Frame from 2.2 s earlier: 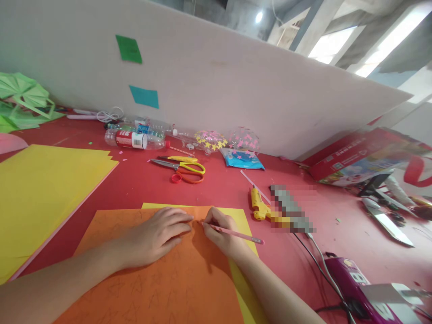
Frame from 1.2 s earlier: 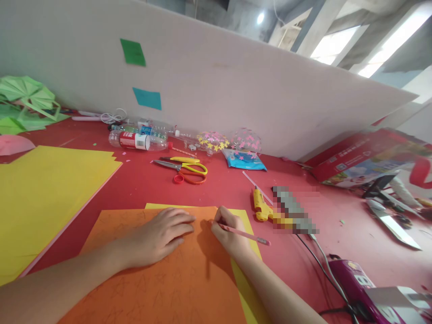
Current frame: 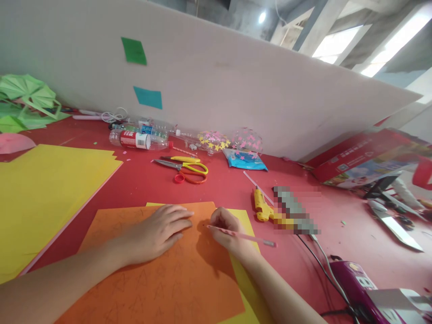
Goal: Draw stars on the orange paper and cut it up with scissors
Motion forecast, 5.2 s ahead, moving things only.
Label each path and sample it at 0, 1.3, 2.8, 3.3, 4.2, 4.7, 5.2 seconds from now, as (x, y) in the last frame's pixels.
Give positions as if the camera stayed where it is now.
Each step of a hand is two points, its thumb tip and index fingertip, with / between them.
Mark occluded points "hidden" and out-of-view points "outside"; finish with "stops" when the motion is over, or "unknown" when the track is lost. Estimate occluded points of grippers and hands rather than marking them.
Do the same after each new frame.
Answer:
right hand: (214, 229)/(216, 227) (214, 228)/(218, 230) (210, 230)/(212, 232) (214, 231)/(218, 231) (214, 235)/(217, 235) (213, 236)/(216, 237) (216, 224)/(221, 230)

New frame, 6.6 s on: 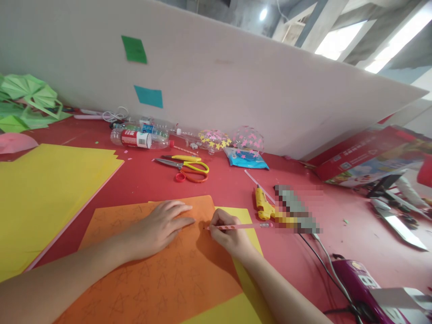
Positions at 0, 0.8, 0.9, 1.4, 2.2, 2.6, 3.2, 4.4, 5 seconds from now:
left hand: (178, 226)/(195, 223) (176, 225)/(196, 223) (175, 226)/(195, 223) (176, 226)/(196, 224) (178, 226)/(196, 223) (177, 226)/(195, 223) (177, 226)/(195, 223) (172, 218)/(192, 217) (183, 233)/(196, 229)
right hand: (214, 230)/(217, 232) (219, 236)/(222, 235) (220, 237)/(222, 235) (215, 236)/(218, 235) (213, 234)/(217, 235) (217, 233)/(221, 233) (217, 236)/(221, 236) (216, 239)/(215, 236) (216, 243)/(215, 241)

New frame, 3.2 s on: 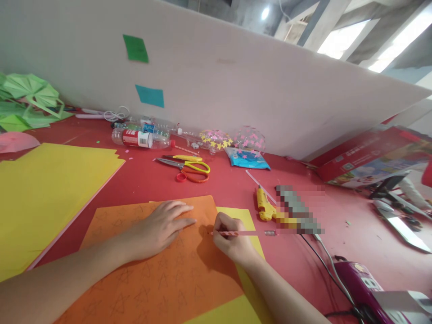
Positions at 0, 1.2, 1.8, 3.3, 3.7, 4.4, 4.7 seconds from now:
left hand: (178, 226)/(196, 224) (173, 218)/(193, 217) (184, 233)/(197, 230) stops

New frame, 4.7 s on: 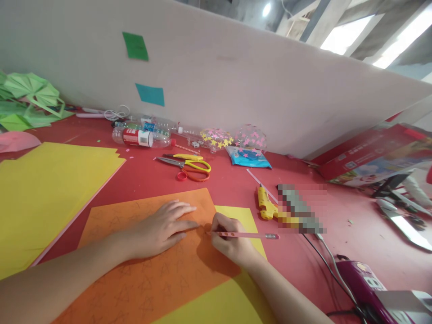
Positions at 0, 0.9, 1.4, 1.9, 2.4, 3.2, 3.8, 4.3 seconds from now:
orange paper sheet: (155, 257) (155, 257) (155, 257) (148, 249) stops
left hand: (185, 232)/(199, 227) (185, 232)/(198, 229) (185, 232)/(197, 229) (181, 223)/(194, 222) (178, 226)/(195, 229) stops
right hand: (217, 237)/(220, 236) (219, 241)/(221, 239) (218, 248)/(218, 244) (217, 237)/(217, 233) (217, 244)/(216, 243) (214, 235)/(216, 236) (221, 239)/(223, 239) (218, 240)/(220, 240)

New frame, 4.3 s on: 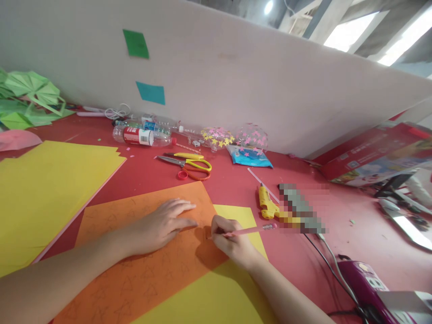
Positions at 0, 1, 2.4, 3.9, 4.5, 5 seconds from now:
orange paper sheet: (148, 250) (148, 250) (148, 250) (145, 232) stops
left hand: (178, 225)/(195, 227) (178, 225)/(196, 226) (185, 247)/(198, 225) (187, 249)/(198, 218) unknown

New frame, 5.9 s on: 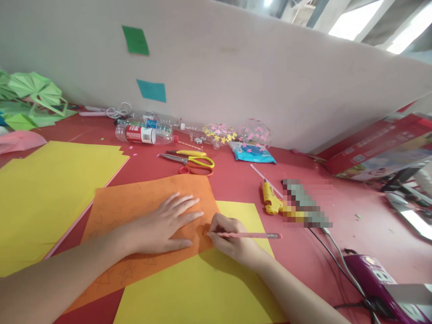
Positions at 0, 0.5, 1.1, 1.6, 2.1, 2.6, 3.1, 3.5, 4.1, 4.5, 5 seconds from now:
pink pencil: (244, 235) (250, 233) (249, 239) (256, 231) (257, 210) (258, 222) (264, 211) (250, 202) (266, 197) (260, 201) (261, 205)
orange paper sheet: (151, 229) (151, 229) (151, 229) (151, 229) (165, 243) (172, 248) (170, 250) (174, 254) (183, 241) (184, 237) (186, 231)
yellow paper sheet: (211, 283) (211, 283) (211, 283) (211, 283) (211, 283) (211, 283) (265, 291) (258, 276) (265, 259) stops
left hand: (193, 245)/(201, 214) (192, 245)/(201, 215) (193, 245)/(201, 214) (191, 245)/(201, 215) (193, 279)/(211, 236) (184, 287)/(216, 253) (206, 246)/(217, 209) (211, 258)/(222, 221) (220, 238)/(228, 213) (221, 228)/(221, 206) (220, 231)/(224, 210)
right hand: (215, 236)/(218, 238) (220, 233)/(223, 233) (219, 240)/(223, 240) (221, 224)/(227, 229) (228, 200)/(232, 207) (234, 199)/(224, 196) (238, 200)/(237, 198) (234, 194)/(231, 190) (243, 190)/(239, 194) (240, 201)/(242, 201) (241, 204)/(242, 203)

